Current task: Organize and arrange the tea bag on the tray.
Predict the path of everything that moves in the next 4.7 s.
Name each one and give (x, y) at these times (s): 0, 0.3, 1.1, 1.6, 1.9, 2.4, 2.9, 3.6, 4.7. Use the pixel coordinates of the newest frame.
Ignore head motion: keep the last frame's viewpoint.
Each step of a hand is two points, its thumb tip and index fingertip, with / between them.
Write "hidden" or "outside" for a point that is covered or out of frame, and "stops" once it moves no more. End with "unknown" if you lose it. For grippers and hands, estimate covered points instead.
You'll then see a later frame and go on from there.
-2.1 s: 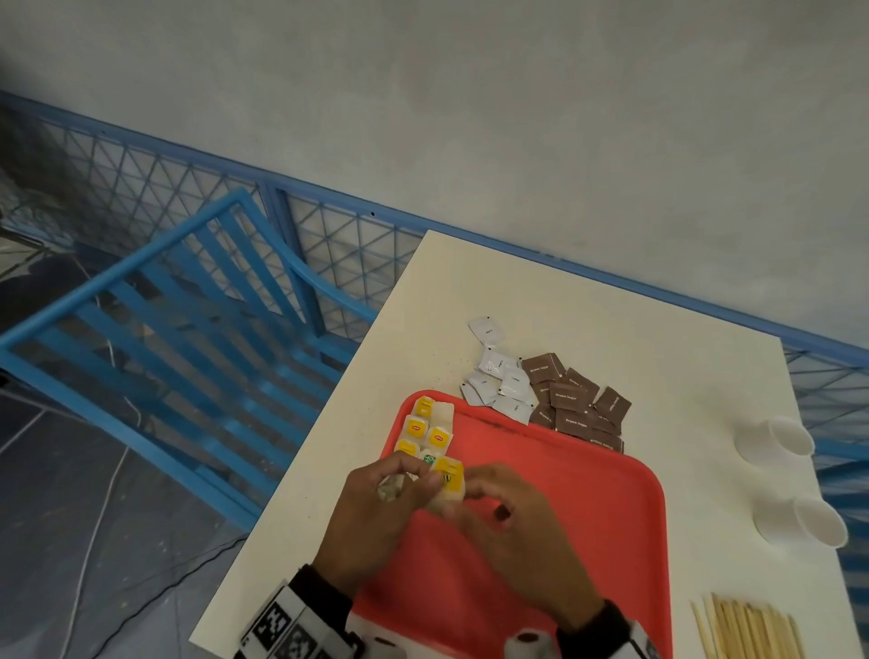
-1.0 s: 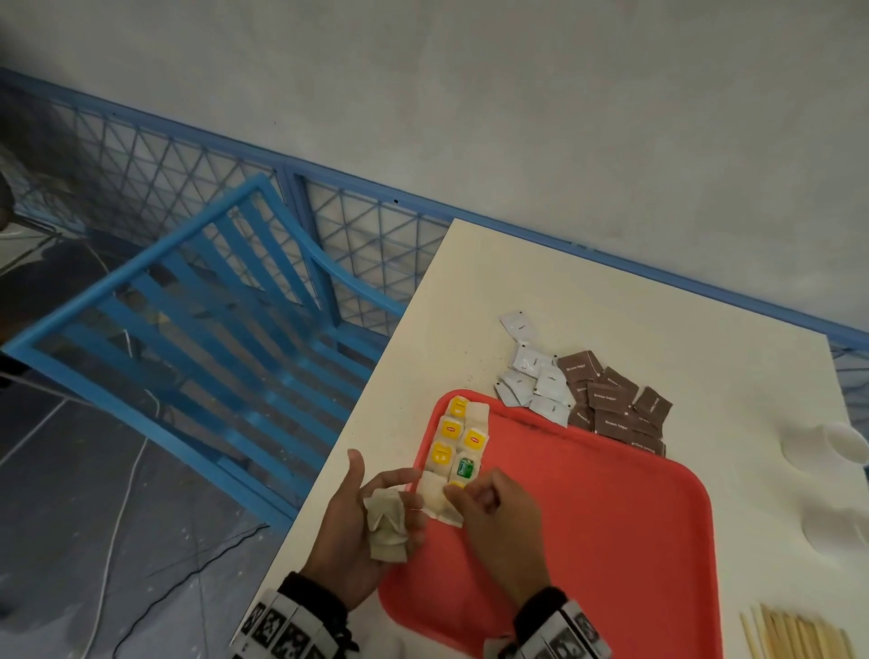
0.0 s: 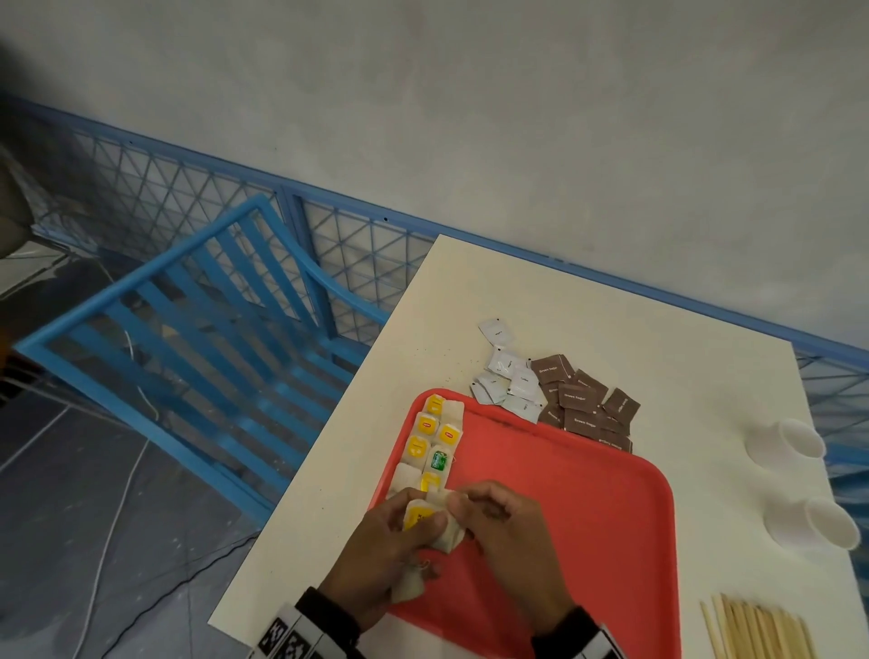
tea bag with yellow printed tag: (429, 520) (431, 535) (464, 479) (422, 519) (398, 505) (393, 512) (393, 505) stops
tea bag with yellow tag: hidden hidden hidden hidden hidden (314, 547) (320, 550) (422, 527) (452, 530)
plain beige tea bag: (407, 584) (407, 581) (407, 573) (384, 517) (360, 517) (321, 513) (325, 511) (366, 499) (409, 551)
left hand: (453, 518)/(450, 512) (453, 551)/(465, 531) (451, 522)/(458, 528) (425, 527)/(423, 515) (396, 516)/(387, 538) (297, 462)/(359, 488) (309, 463)/(366, 485) (358, 468)/(379, 461) (456, 559)/(447, 512)
right hand: (450, 500)/(450, 499) (421, 531)/(426, 523) (473, 481)/(479, 484) (426, 520)/(432, 526) (401, 522)/(403, 529) (393, 518)/(395, 527) (395, 514)/(410, 523) (430, 535)/(434, 542) (455, 529)/(459, 531)

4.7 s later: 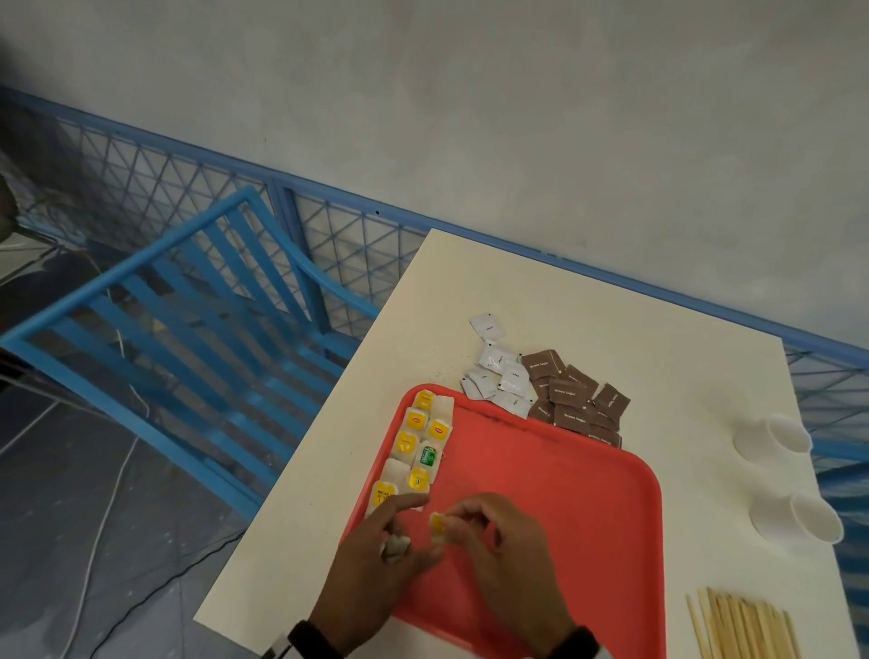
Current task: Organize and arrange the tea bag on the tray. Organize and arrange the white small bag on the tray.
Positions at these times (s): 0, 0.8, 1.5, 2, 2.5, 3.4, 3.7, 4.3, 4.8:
tea bag with yellow tag: (437, 526) (403, 512) stops
plain beige tea bag: (395, 546) (330, 546) (384, 546) stops
left hand: (441, 555)/(433, 508) (331, 522)/(358, 529) (374, 532)/(389, 527) (362, 555)/(363, 547) (356, 547)/(373, 545) (430, 405)/(416, 415) (474, 358)/(454, 362) (482, 372)/(464, 365) (444, 368)/(455, 361)
right hand: (440, 525)/(444, 527) (404, 515)/(414, 521) (384, 533)/(391, 552) (385, 554)/(383, 565) (389, 559)/(384, 558) (528, 444)/(547, 452) (513, 380)/(533, 385) (529, 376)/(535, 376) (510, 359)/(509, 364)

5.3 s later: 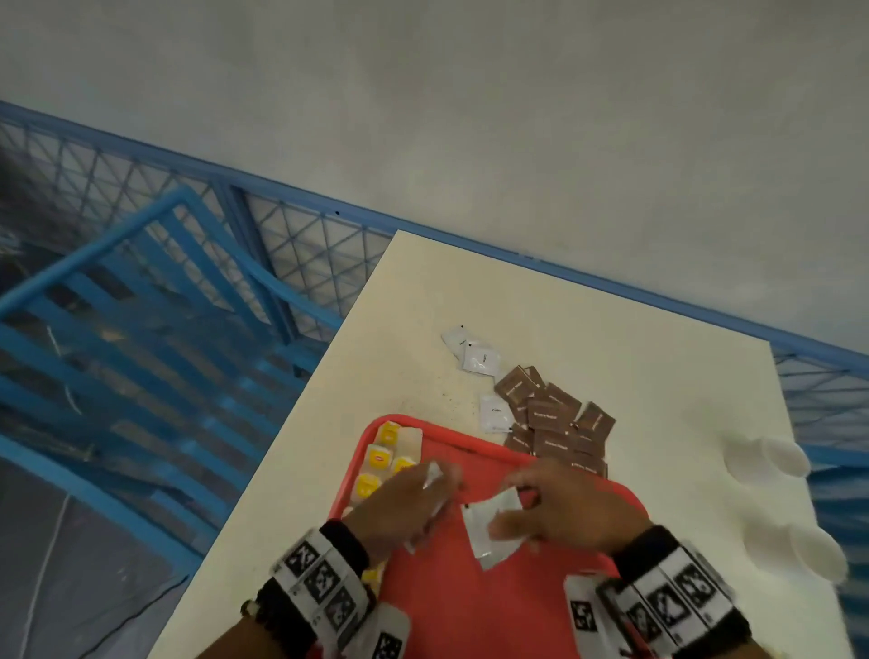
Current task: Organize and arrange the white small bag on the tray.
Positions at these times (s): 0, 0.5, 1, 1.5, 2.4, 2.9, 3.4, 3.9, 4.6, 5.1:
small white sachet: (492, 527) (465, 558) (453, 495) (449, 463) stops
small white sachet: (432, 489) (432, 546) (403, 523) (362, 523) (381, 512) (424, 523) (433, 503) stops
small white sachet: hidden hidden (366, 525) (326, 527) (339, 520) (386, 545) (382, 536) (363, 548) (407, 547) (418, 558)
small white sachet: hidden hidden hidden hidden hidden (379, 600) (372, 589) (352, 581) (361, 616) (330, 638)
left hand: (459, 465)/(453, 499) (469, 561)/(446, 566) (409, 520)/(394, 548) (365, 522)/(353, 539) (386, 510)/(379, 531) (430, 545)/(423, 568) (421, 537)/(415, 548) (367, 554)/(389, 523) (411, 576)/(399, 573) (361, 592)/(360, 587)
right hand: (492, 530)/(504, 527) (476, 572)/(462, 535) (456, 494)/(457, 508) (448, 461)/(463, 477) (433, 459)/(434, 456) (467, 499)/(463, 513) (436, 507)/(440, 522) (432, 512)/(443, 534) (408, 546)/(413, 563) (411, 570)/(434, 588)

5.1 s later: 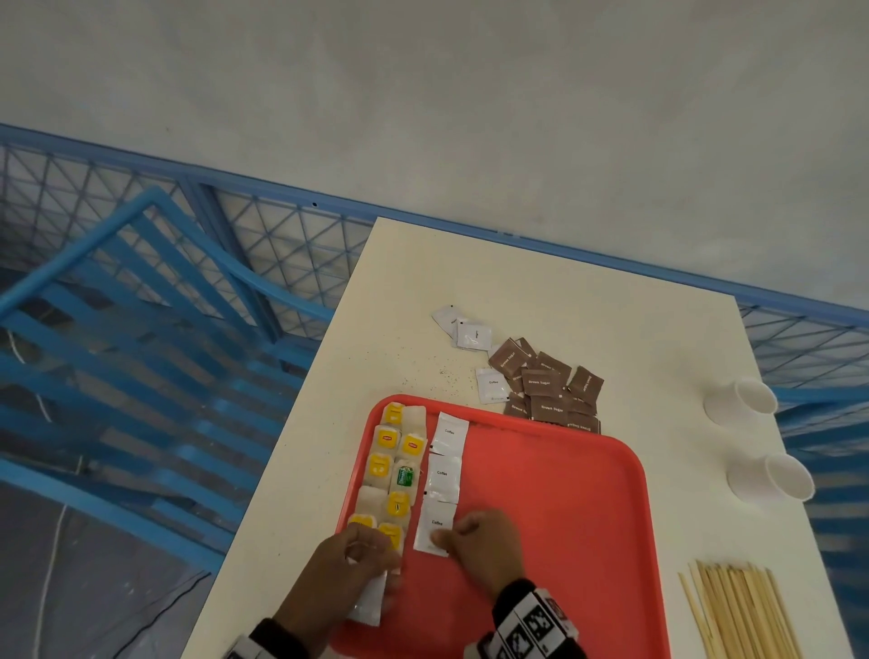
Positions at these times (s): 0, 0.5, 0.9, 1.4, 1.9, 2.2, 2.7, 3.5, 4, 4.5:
small white sachet: (368, 599) (366, 571) (410, 558) (446, 604) (427, 587) stops
small white sachet: hidden hidden hidden hidden hidden hidden hidden (507, 350) (508, 346) (492, 387)
small white sachet: (474, 336) (474, 336) (474, 336) (474, 336) (474, 336) (474, 336) (474, 336) (481, 335) (471, 313) (451, 342)
small white sachet: (448, 319) (448, 319) (448, 319) (448, 319) (448, 319) (448, 319) (448, 319) (458, 325) (465, 329) (447, 350)
left hand: (387, 560)/(386, 556) (370, 542)/(381, 525) (413, 519)/(420, 501) (430, 604)/(418, 614) (386, 577)/(356, 624) (380, 571)/(352, 619) (406, 404)/(369, 423) (480, 340)/(476, 317) (475, 317)/(463, 302) (450, 342)/(440, 324)
right hand: (430, 536)/(454, 549) (431, 533)/(466, 545) (417, 561)/(425, 575) (441, 563)/(443, 577) (430, 586)/(449, 616) (429, 585)/(457, 609) (501, 440)/(516, 456) (542, 351)/(547, 359) (504, 354)/(517, 342) (492, 403)/(489, 392)

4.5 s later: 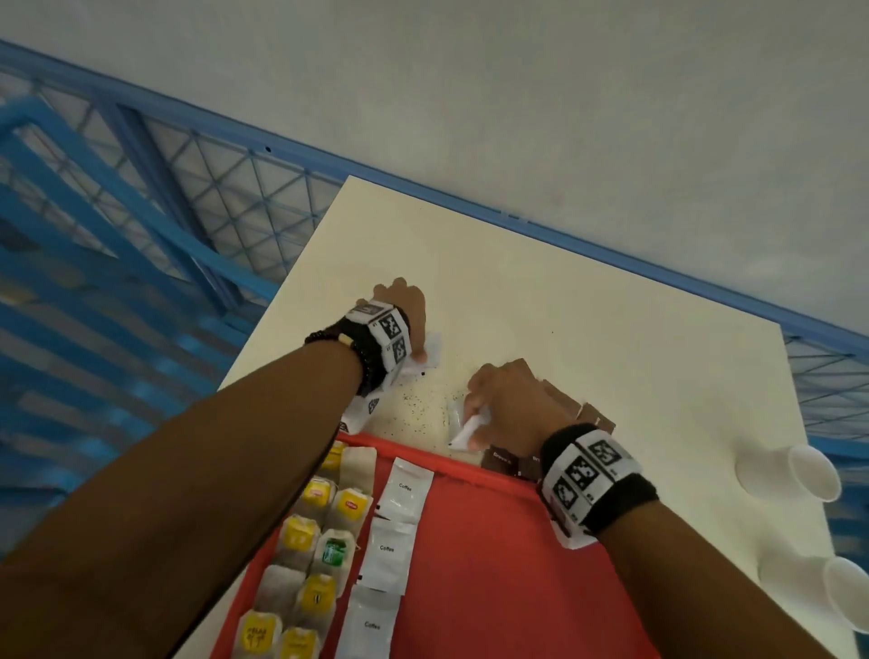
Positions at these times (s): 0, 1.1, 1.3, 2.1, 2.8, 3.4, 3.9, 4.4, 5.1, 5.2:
small white sachet: (466, 425) outside outside outside (446, 513) stops
small white sachet: (470, 432) hidden hidden outside outside outside (441, 577) (429, 583) (434, 603) (434, 603)
small white sachet: (424, 356) (481, 621) outside outside outside outside outside outside outside outside
small white sachet: (418, 363) (479, 624) outside outside outside outside outside outside outside outside
left hand: (422, 355)/(413, 329) (530, 624)/(521, 594) outside outside outside outside outside outside outside outside
right hand: (468, 449)/(465, 433) outside outside outside (446, 508)/(468, 529) outside (446, 576)/(456, 588) (436, 577)/(464, 588) outside outside

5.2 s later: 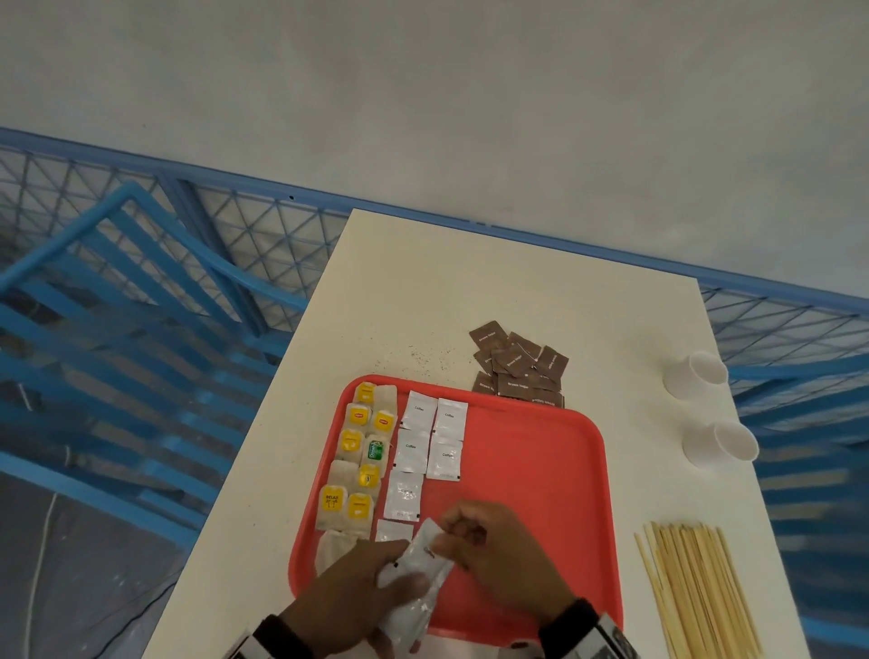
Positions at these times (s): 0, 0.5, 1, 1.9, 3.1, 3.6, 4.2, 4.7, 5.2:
small white sachet: (422, 553) (441, 510) (437, 503) stops
small white sachet: (405, 607) (376, 585) (365, 573) (409, 571) hidden (430, 554) stops
small white sachet: (403, 618) (375, 593) (363, 581) (388, 554) (372, 581) (400, 568) (397, 590) (403, 583) hidden
left hand: (434, 568)/(436, 569) (388, 590)/(396, 558) (379, 576)/(377, 541) (399, 538)/(402, 534) (352, 566)/(355, 574) (385, 577)/(378, 591) (389, 574)/(381, 556) (426, 525)/(392, 546) (472, 363)/(467, 373)
right hand: (428, 544)/(436, 545) (444, 510)/(459, 525) (436, 502)/(466, 515) (422, 559)/(429, 571) (376, 567)/(380, 550) (415, 544)/(415, 548) (408, 574)/(421, 562) (458, 541)/(487, 561) (546, 366)/(546, 372)

